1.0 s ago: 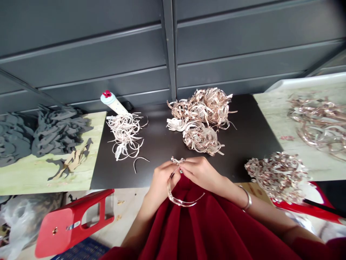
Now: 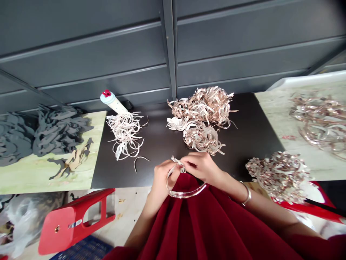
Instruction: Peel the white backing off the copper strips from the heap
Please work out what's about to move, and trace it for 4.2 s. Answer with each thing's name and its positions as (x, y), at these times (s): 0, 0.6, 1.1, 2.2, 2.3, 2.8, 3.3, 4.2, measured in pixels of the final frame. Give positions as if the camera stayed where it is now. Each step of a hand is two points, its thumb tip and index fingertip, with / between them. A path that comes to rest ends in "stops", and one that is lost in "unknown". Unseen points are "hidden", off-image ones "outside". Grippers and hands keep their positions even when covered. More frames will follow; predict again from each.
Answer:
copper strip: (178, 194) (179, 199) (173, 202) (175, 160) (173, 157) (175, 149) (170, 149) (172, 159)
left hand: (179, 166)/(180, 177) (181, 168)/(180, 180) (179, 169)/(182, 177) (178, 177)/(179, 186) (175, 176)/(175, 186) (175, 175)/(178, 185) (181, 177)/(180, 172) (184, 179)/(181, 163)
right hand: (184, 162)/(183, 169) (184, 165)/(186, 169) (182, 164)/(183, 170) (188, 176)/(188, 179) (192, 175)/(190, 177) (177, 171)/(183, 170) (181, 168)/(181, 173) (187, 164)/(176, 169)

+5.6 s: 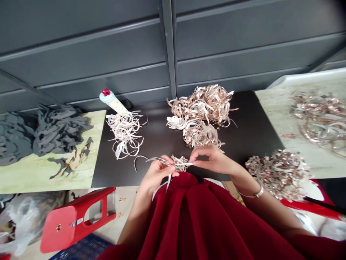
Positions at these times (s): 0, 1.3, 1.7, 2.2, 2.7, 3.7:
copper strip: (167, 162) (173, 155) (177, 155) (179, 155) (179, 160) (179, 161)
left hand: (176, 169)/(172, 164) (175, 166)/(175, 172) (177, 167)/(179, 176) (176, 168)/(180, 170) (181, 163)/(181, 156) (175, 160)/(178, 156)
right hand: (192, 161)/(193, 164) (173, 164)/(178, 167) (178, 160)/(180, 161) (183, 159)/(183, 155) (180, 162)/(176, 159) (189, 163)/(177, 156)

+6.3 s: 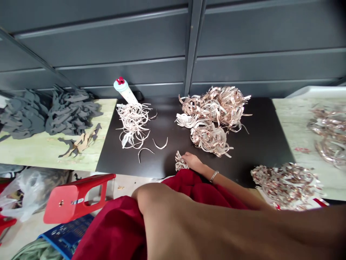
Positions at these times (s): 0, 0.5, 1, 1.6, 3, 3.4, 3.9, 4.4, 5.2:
copper strip: hidden hidden hidden (184, 139) (184, 191) (182, 188) (183, 192) (177, 143) (184, 147)
right hand: (182, 160)/(183, 160) (191, 155)/(188, 155) (192, 142)/(190, 140) (190, 144)/(188, 143) (190, 158)/(190, 167) (193, 156)/(190, 161) (190, 155)/(189, 161) (185, 164)/(185, 167) (199, 169)/(196, 171)

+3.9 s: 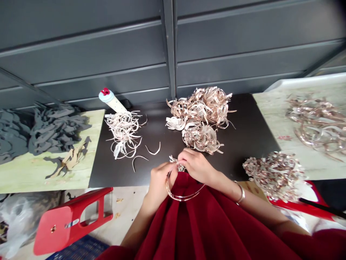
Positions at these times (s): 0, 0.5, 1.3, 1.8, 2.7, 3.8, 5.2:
copper strip: (176, 198) (166, 149) (172, 152) (170, 147) (170, 154) (168, 159) (172, 165)
left hand: (176, 167)/(180, 173) (176, 166)/(174, 175) (177, 173)/(176, 184) (173, 172)/(175, 180) (180, 176)/(177, 161) (180, 176)/(176, 156) (176, 179)/(174, 164)
right hand: (180, 159)/(180, 165) (175, 169)/(177, 172) (188, 172)/(186, 174) (174, 167)/(180, 172) (175, 169)/(177, 172) (181, 169)/(176, 169) (193, 162)/(193, 156)

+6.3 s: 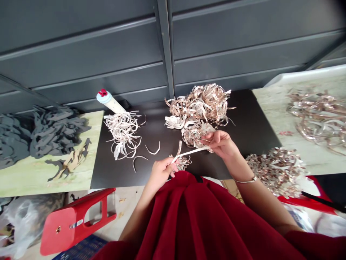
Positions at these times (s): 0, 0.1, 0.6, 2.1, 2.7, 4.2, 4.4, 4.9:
copper strip: (178, 152) (180, 153) (173, 155) (177, 158) (183, 156) (179, 163) hidden hidden
white backing strip: hidden hidden hidden hidden (147, 157) (142, 155) (142, 153) (141, 151)
left hand: (175, 164)/(180, 166) (173, 166)/(178, 169) (170, 170)/(173, 170) (174, 159)/(177, 161) (168, 166)/(176, 165) (147, 155)/(148, 154) (144, 155)/(141, 148) (154, 157)/(156, 152)
right hand: (207, 146)/(217, 144) (211, 141)/(218, 140) (171, 163)/(176, 161) (182, 157)/(179, 159) (184, 156)/(183, 155) (177, 162)/(176, 164) (182, 164)/(179, 163) (180, 162)/(180, 164)

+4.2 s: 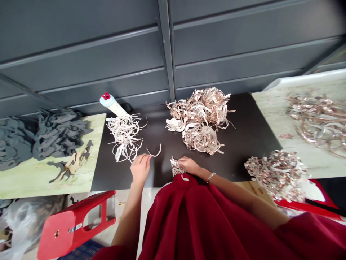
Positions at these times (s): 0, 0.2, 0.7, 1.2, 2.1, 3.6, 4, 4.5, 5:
white backing strip: (155, 156) (155, 156) (157, 155) (145, 158) (140, 158) stops
white backing strip: (138, 159) (138, 159) (138, 159) (130, 166) (132, 163) stops
white backing strip: (144, 156) (143, 155) (142, 153) (132, 156) (126, 162) stops
tangled bunch of copper strips: (201, 138) (201, 138) (201, 138) (201, 138) (197, 140) (197, 136) (193, 134) (196, 133) (201, 133)
white-backed strip cluster: hidden hidden hidden hidden hidden (183, 143) (174, 130) (171, 139) (177, 152)
left hand: (149, 157)/(150, 156) (145, 157)/(142, 150) (156, 158)/(157, 154) (139, 161)/(143, 159) (154, 164)/(156, 159) (183, 143)/(183, 144) (170, 136)/(170, 137) (165, 139)/(165, 140) (173, 144)/(171, 142)
right hand: (178, 164)/(177, 165) (183, 166)/(180, 165) (181, 164)/(181, 166) (182, 163)/(182, 161) (205, 151)/(205, 154) (203, 125)/(202, 127) (209, 116)/(209, 120) (199, 118)/(203, 110) (176, 146)/(176, 146)

